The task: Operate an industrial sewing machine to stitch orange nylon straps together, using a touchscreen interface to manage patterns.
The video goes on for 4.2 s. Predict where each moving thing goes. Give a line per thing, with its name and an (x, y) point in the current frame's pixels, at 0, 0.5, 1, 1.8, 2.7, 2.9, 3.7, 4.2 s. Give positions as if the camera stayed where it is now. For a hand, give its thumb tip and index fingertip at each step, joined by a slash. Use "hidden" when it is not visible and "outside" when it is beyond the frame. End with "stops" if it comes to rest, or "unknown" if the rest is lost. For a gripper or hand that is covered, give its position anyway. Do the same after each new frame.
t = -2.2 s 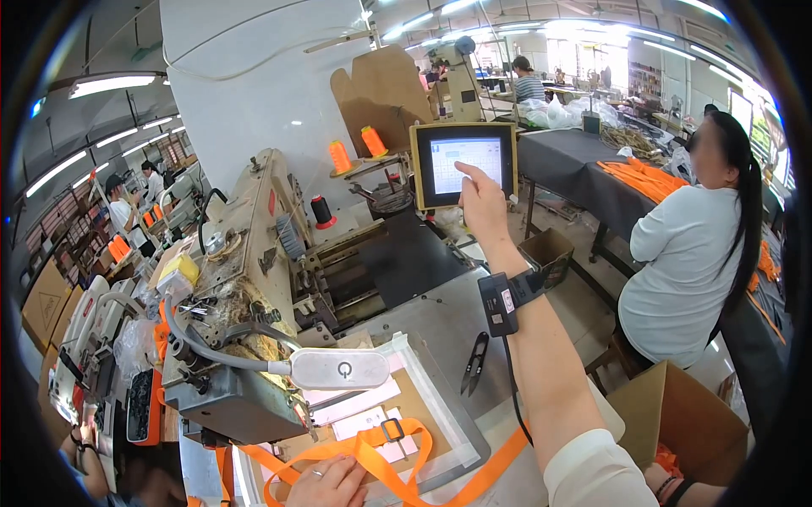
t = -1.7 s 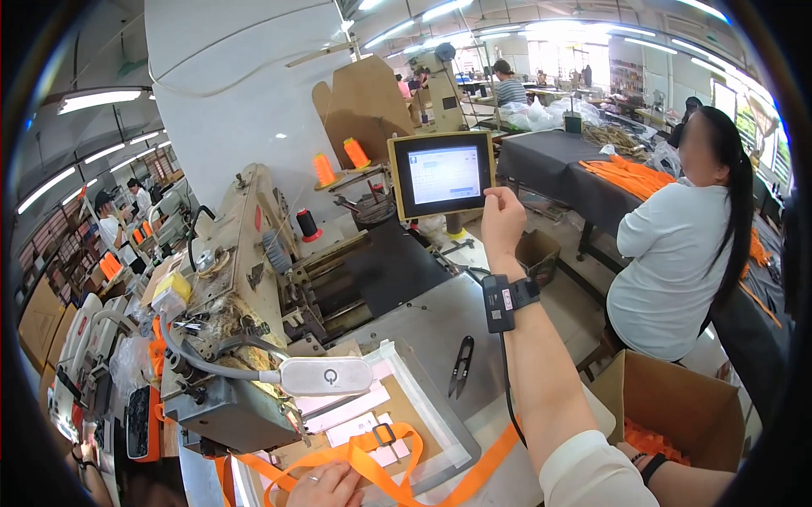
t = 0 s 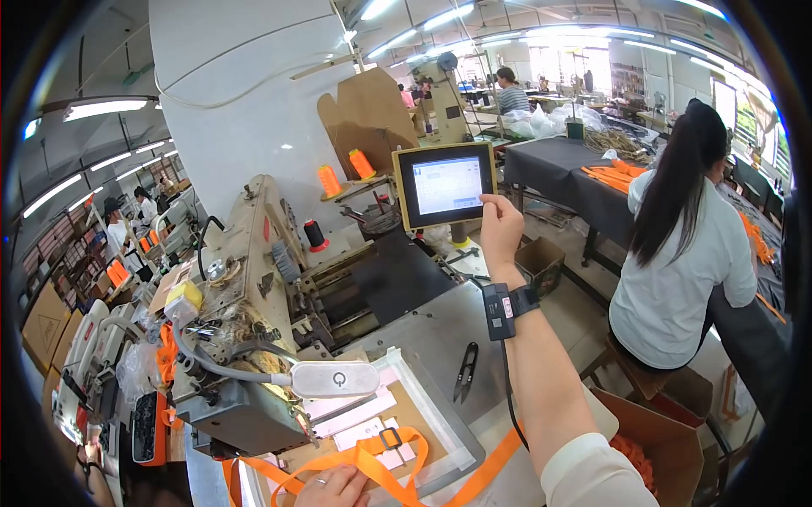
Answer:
right hand: (488, 203)/(481, 197) (490, 174)/(478, 192) (490, 195)/(480, 207) (545, 467)/(541, 461) outside outside (390, 454)/(358, 434) (402, 447)/(388, 442)

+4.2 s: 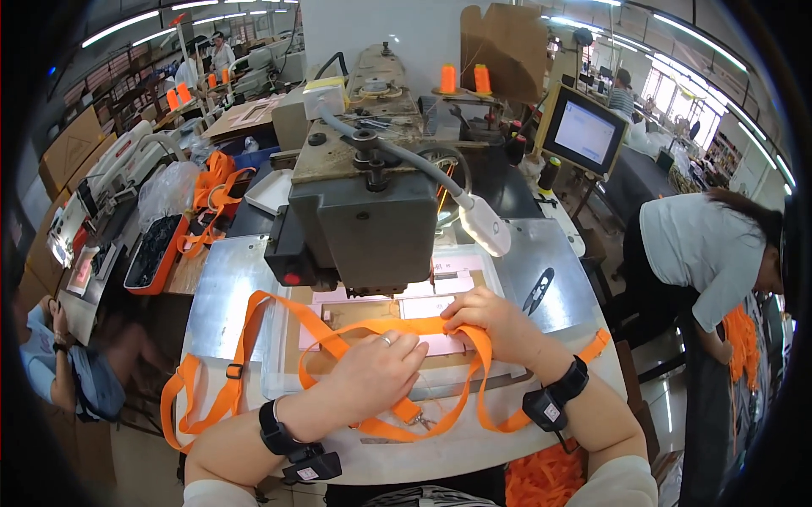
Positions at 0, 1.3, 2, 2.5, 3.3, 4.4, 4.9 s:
left hand: (413, 374)/(420, 350) (397, 373)/(400, 337) (392, 365)/(400, 327) (410, 366)/(411, 334) (400, 371)/(405, 336) stops
right hand: (459, 339)/(450, 328) (454, 343)/(442, 333) (485, 331)/(456, 307) (592, 178)/(590, 172) (550, 195)/(545, 191) (457, 344)/(433, 320) (459, 339)/(445, 328)

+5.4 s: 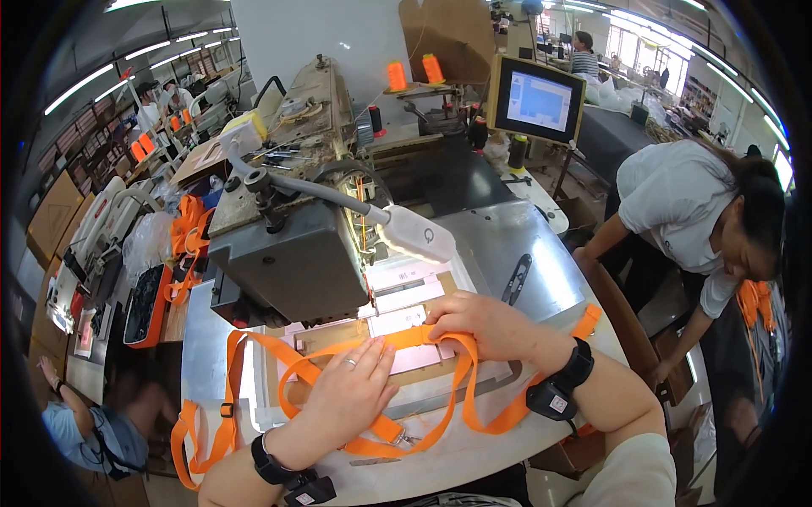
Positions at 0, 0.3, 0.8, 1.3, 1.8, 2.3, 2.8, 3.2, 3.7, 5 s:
orange nylon strap with buckles and metal hook: (403, 338) (405, 339) (402, 338) (400, 339) (403, 340) (400, 337) (365, 322) (358, 327) (359, 328) (370, 317)
right hand: (447, 349)/(440, 338) (446, 349)/(444, 339) (445, 349)/(442, 339) (444, 347)/(442, 338) (445, 348)/(440, 341) (449, 348)/(441, 342) (406, 347)/(400, 327) (399, 335)/(381, 318) (412, 329)/(387, 314) (405, 325)/(383, 308)

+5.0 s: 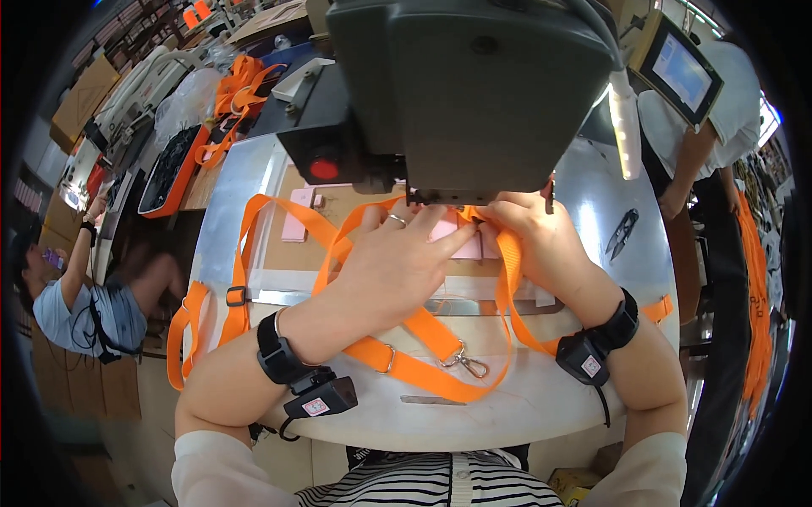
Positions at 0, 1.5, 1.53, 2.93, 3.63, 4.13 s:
left hand: (431, 262)/(462, 228) (418, 252)/(455, 230) stops

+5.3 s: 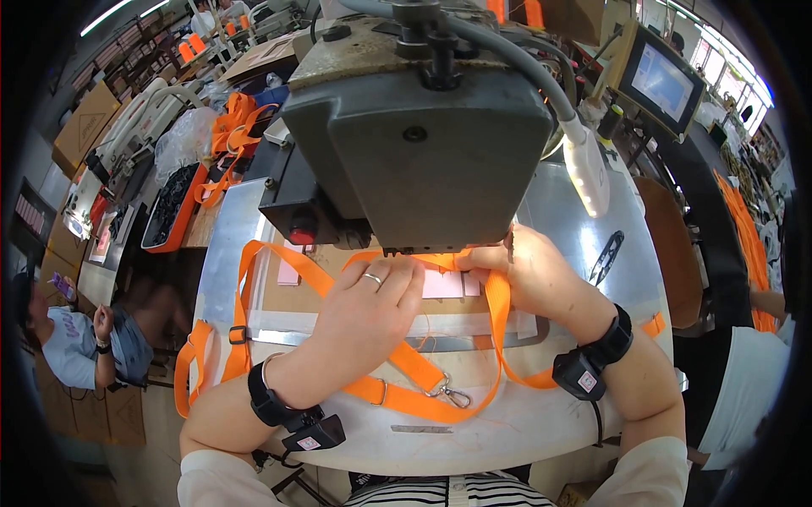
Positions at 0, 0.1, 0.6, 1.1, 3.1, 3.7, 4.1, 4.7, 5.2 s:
left hand: (398, 306)/(419, 274) (391, 298)/(403, 267) (389, 293)/(405, 271) (404, 290)/(436, 266) (403, 308)/(419, 269) (400, 310)/(421, 274) (397, 299)/(418, 262) (396, 306)/(420, 268) (415, 294)/(420, 258)

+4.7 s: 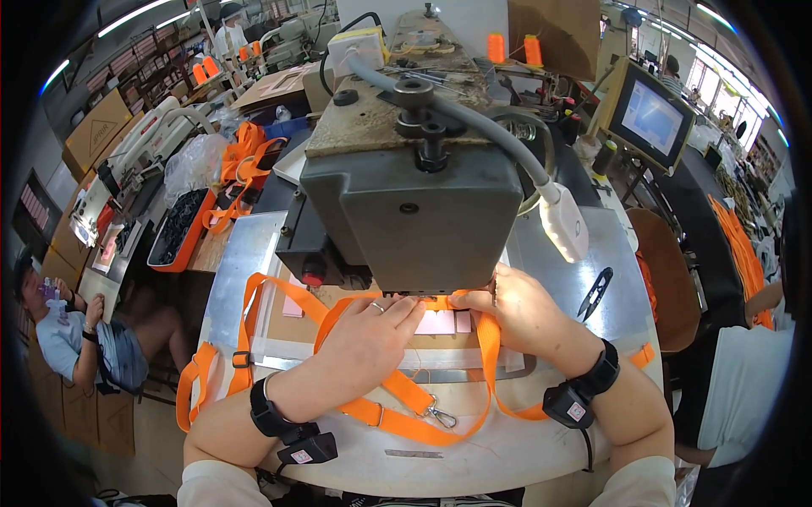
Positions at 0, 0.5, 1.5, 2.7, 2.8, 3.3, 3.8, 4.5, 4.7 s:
orange nylon strap with buckles and metal hook: (434, 303) (431, 303) (444, 434) (437, 380) (437, 382) (440, 381) (452, 360) stops
left hand: (392, 341)/(415, 305) (410, 329)/(415, 296) (406, 420)/(411, 421) (430, 380)/(431, 377) (432, 384)/(431, 379) (429, 387)/(435, 380) (444, 364)/(438, 350) (440, 366)/(437, 355) (441, 366)/(437, 357)
right hand: (479, 318)/(458, 304) (472, 315)/(465, 300) (465, 423)/(460, 413) (454, 379)/(452, 380) (454, 380)/(451, 379) (463, 380)/(458, 367) (551, 205)/(542, 184) (542, 203)/(537, 177) (542, 204)/(539, 176)

